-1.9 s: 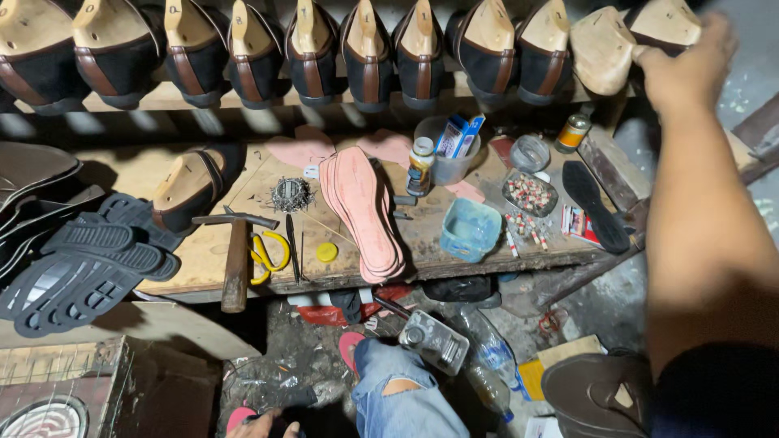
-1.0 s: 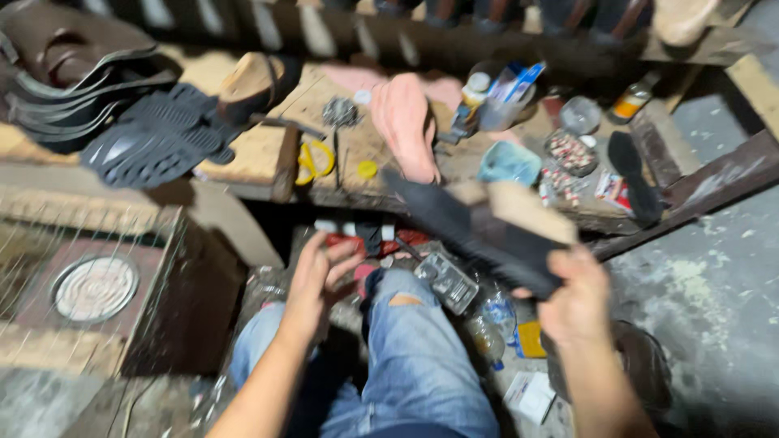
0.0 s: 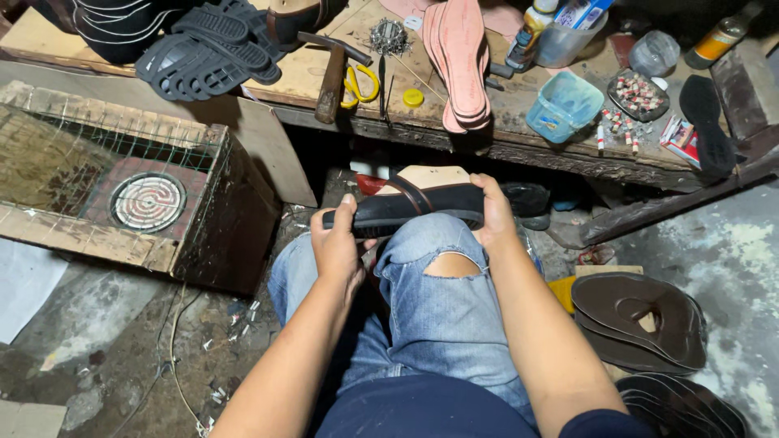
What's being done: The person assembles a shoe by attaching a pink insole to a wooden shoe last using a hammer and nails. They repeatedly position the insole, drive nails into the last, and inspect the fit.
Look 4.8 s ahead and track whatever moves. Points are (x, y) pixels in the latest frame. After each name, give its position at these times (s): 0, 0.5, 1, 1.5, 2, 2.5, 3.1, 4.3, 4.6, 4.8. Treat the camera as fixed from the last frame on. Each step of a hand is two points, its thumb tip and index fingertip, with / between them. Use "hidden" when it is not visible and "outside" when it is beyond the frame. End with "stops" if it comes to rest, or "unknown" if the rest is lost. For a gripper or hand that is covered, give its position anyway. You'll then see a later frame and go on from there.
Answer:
black shoe with brown strap: (411, 207) (395, 210) (345, 222) (252, 210) (354, 256) (369, 170) (369, 184) (411, 199) (425, 198) (426, 193)
wooden shoe last: (426, 178) (416, 172) (380, 188) (557, 188) outside hidden hidden hidden hidden hidden
left hand: (346, 197)/(342, 208) (336, 213)/(338, 223) (285, 179)/(272, 176) (183, 165)/(204, 160) (307, 227)/(348, 237) (313, 154)/(377, 144) (323, 167)/(375, 157) (318, 162)/(330, 138) (333, 172)/(330, 158) (330, 179)/(329, 154)
right hand: (473, 177)/(463, 179) (464, 172)/(451, 175) (405, 229)/(405, 171) (619, 241)/(627, 194) outside (621, 78)/(626, 48) (417, 228)/(424, 202) (490, 246)/(482, 214) (532, 207)/(503, 190) (523, 215)/(513, 184)

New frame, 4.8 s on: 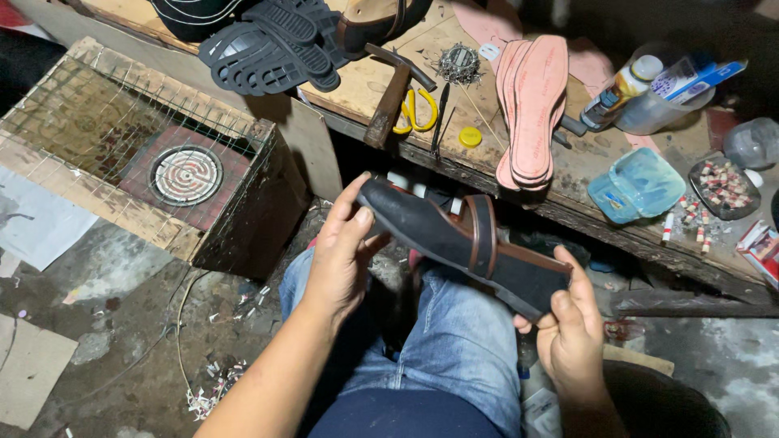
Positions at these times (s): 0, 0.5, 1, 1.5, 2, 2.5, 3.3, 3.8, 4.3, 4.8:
black shoe with brown strap: (463, 247) (465, 249) (453, 240) outside hidden hidden hidden hidden hidden hidden
black shoe with brown strap: outside outside outside outside outside outside outside (471, 227) (442, 242) (438, 241)
wooden shoe last: hidden hidden outside outside outside outside outside (510, 209) (475, 225) (467, 216)
left hand: (365, 216)/(369, 183) (376, 248)/(383, 185) (349, 206)/(366, 176) (356, 240)/(347, 220) (348, 235)/(343, 223) (335, 235)/(335, 227) (354, 235)/(353, 225) (412, 190)/(414, 196) (390, 219)/(389, 225) (377, 234)/(377, 240)
right hand: (562, 294)/(557, 252) (540, 312)/(561, 256) (526, 333)/(559, 281) outside outside outside outside (566, 221)/(552, 216) (520, 227)/(508, 227) (517, 226)/(498, 222)

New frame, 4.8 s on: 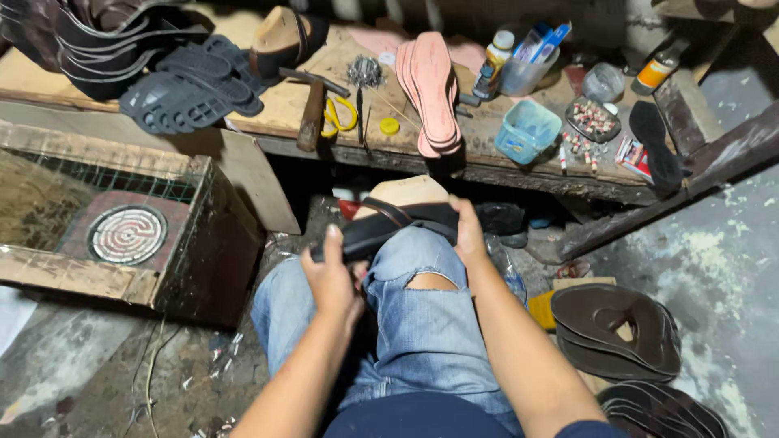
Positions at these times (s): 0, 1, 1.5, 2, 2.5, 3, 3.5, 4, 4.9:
black shoe with brown strap: (389, 226) (241, 237) (319, 300) (327, 236) (320, 225) (325, 229) (333, 227) (344, 229) outside
wooden shoe last: (405, 193) (551, 143) outside hidden hidden hidden hidden hidden outside
left hand: (332, 229)/(334, 238) (176, 194)/(209, 183) (277, 273)/(324, 273) (263, 209)/(324, 198) (257, 207)/(313, 190) (252, 196)/(287, 189) (214, 210)/(275, 191) (220, 209)/(275, 181) (292, 251)/(290, 248)
right hand: (451, 194)/(436, 196) (613, 204)/(586, 179) (667, 9)/outside (562, 53)/(566, 44) (373, 306)/(371, 280) (401, 282)/(401, 262) (411, 268)/(419, 223) (426, 267)/(422, 224) (567, 60)/outside

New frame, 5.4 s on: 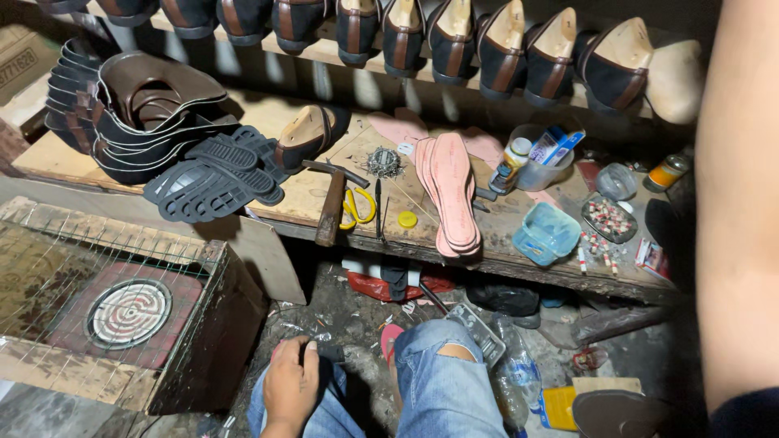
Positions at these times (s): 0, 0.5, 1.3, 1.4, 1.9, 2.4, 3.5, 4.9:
black shoe with brown strap: (611, 83) (611, 83) (628, 178) (537, 250) (418, 305) (410, 327) (290, 348) (319, 341)
wooden shoe last: (624, 44) (624, 44) (684, 180) (586, 254) (442, 279) (424, 305) (402, 350) hidden
left hand: (312, 344)/(307, 339) (309, 345)/(306, 341) (326, 337)/(319, 327) (335, 325)/(335, 309) (347, 284)/(355, 294) (336, 323)/(338, 329) (238, 308)/(245, 299) (255, 343)/(309, 311)

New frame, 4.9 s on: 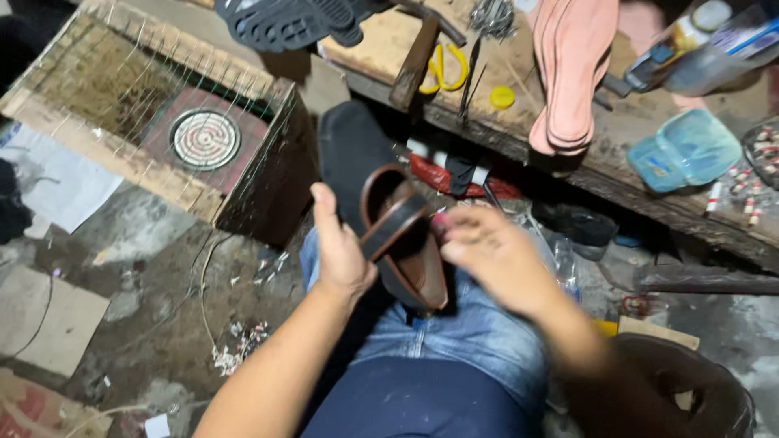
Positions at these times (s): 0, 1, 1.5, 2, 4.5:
black shoe with brown strap: (381, 207) (434, 263) (438, 275) (391, 215) hidden
left hand: (318, 190)/(376, 172) (437, 322)/(414, 229) (433, 313)/(424, 242) (279, 241)/(316, 186) (370, 225)/(353, 216)
right hand: (455, 254)/(454, 220) (463, 254)/(449, 243) (450, 277)/(452, 242) (517, 214)/(488, 195) unknown

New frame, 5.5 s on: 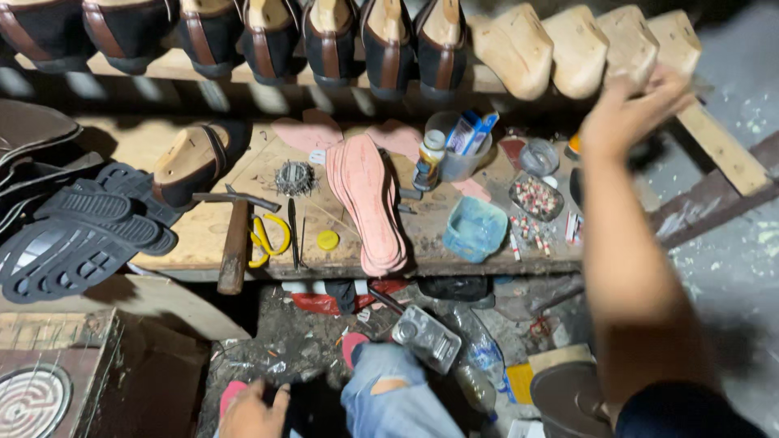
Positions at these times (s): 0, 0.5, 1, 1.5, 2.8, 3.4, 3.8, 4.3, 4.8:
wooden shoe last: (676, 46) (684, 70) (410, 350) (321, 409) (319, 409) (313, 410) (301, 431) outside outside
pink insole: (370, 200) (370, 200) (370, 200) (370, 200) (385, 189) (365, 245) (404, 371) (325, 417) (323, 415)
left hand: (287, 391)/(268, 381) (296, 380)/(272, 376) (347, 433)/(332, 383) outside/(268, 408) outside/(271, 404) outside/(262, 407) outside/(253, 423) outside/(260, 414) outside/(257, 417)
right hand: (624, 76)/(654, 70) (698, 76)/(720, 70) (397, 406)/(403, 354) outside/(297, 414) (408, 237)/(413, 213) (461, 281)/(460, 250) (372, 303)/(373, 295) outside/(263, 405) outside/(276, 408)

